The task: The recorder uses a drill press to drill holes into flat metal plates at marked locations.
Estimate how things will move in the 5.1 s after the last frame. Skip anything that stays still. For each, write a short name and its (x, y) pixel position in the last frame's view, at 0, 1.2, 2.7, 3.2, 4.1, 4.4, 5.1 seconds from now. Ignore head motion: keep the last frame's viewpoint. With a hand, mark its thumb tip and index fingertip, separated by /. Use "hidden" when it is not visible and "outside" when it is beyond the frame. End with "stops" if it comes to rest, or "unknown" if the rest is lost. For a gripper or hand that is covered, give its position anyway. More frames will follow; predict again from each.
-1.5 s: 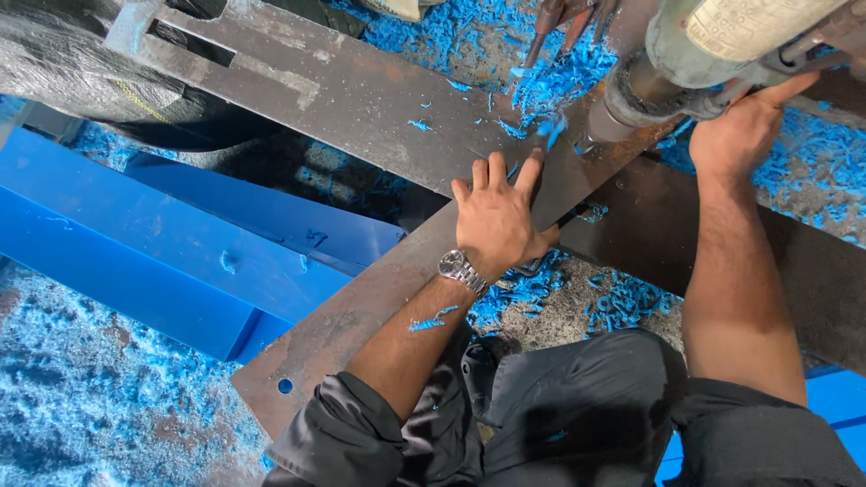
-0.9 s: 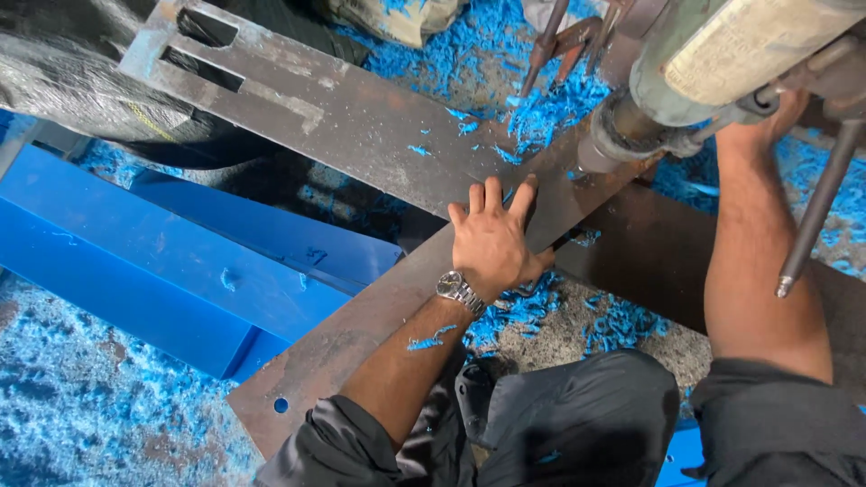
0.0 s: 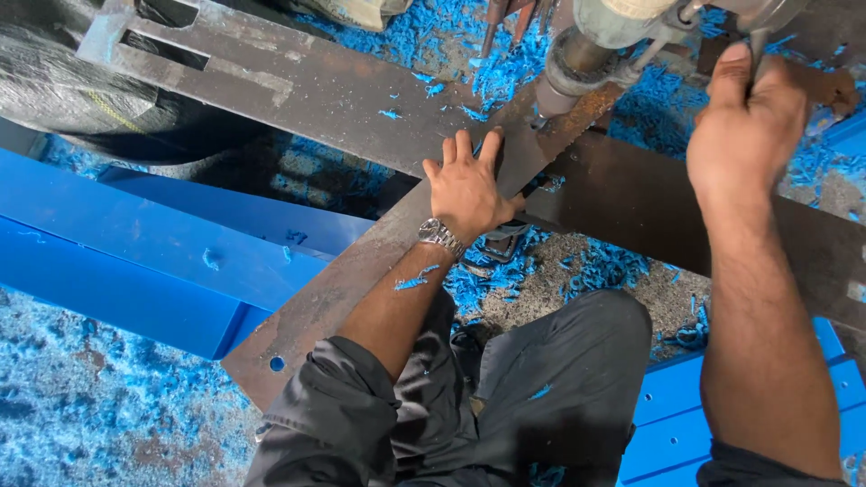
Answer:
rusty metal template plate with two holes: (422, 233) (424, 229) (422, 224) (424, 242) (468, 334) (482, 356) (501, 370)
drill press feed handle: (755, 51) (738, 64) (736, 206) stops
left hand: (522, 205)/(497, 128) (520, 207)/(498, 132) (516, 209)/(495, 135) (515, 222)/(498, 145) (557, 398)/(603, 333) (578, 442)/(628, 384) (418, 428)/(454, 359)
right hand: (737, 53)/(722, 85) (721, 75)/(716, 89) unknown

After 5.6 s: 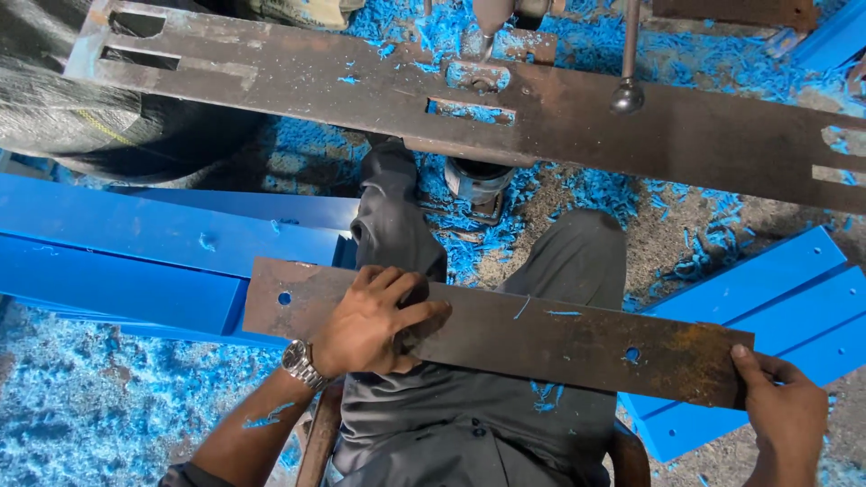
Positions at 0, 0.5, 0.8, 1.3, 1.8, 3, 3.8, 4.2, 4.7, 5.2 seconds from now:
rusty metal template plate with two holes: (494, 331) (502, 313) (460, 243) (467, 242) (511, 248) (542, 246) (595, 239) (599, 233) stops
blue plastic strip with drilled holes: hidden (519, 372) (519, 372) (516, 344) (637, 416) outside (673, 481) (690, 452) (708, 454) (754, 422)
left hand: (411, 365)/(445, 305) (413, 353)/(446, 285) (390, 280)/(423, 223) (442, 266)/(445, 214) (500, 304)/(519, 266) (564, 299)/(582, 274) (603, 305)/(622, 283) (619, 311)/(637, 288) (620, 306)/(638, 284) (616, 301)/(635, 279)
right hand: (740, 351)/(759, 368) (785, 325)/(796, 334) (690, 262)/(705, 268) (534, 391)/(523, 299) (629, 461)/(651, 373) (608, 479)/outside (634, 457)/outside (577, 462)/outside (555, 483)/outside (595, 445)/(651, 485)

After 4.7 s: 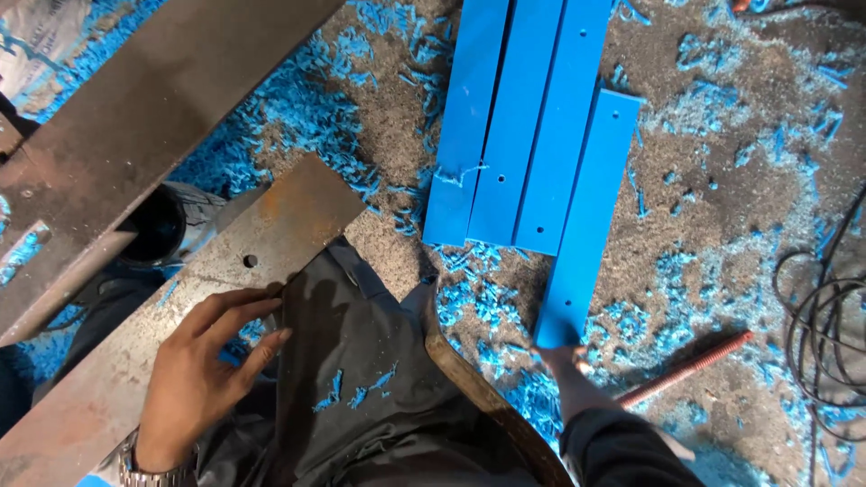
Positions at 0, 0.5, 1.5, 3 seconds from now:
rusty metal template plate with two holes: (152, 341) (151, 334) (145, 394) outside
blue plastic strip with drilled holes: (590, 219) (592, 160) (592, 170) hidden
left hand: (282, 336)/(275, 299) (280, 330)/(277, 293) (199, 429)/(134, 370) outside
right hand: (537, 354)/(595, 336) (534, 296)/(591, 274) (502, 223)/(500, 217) outside

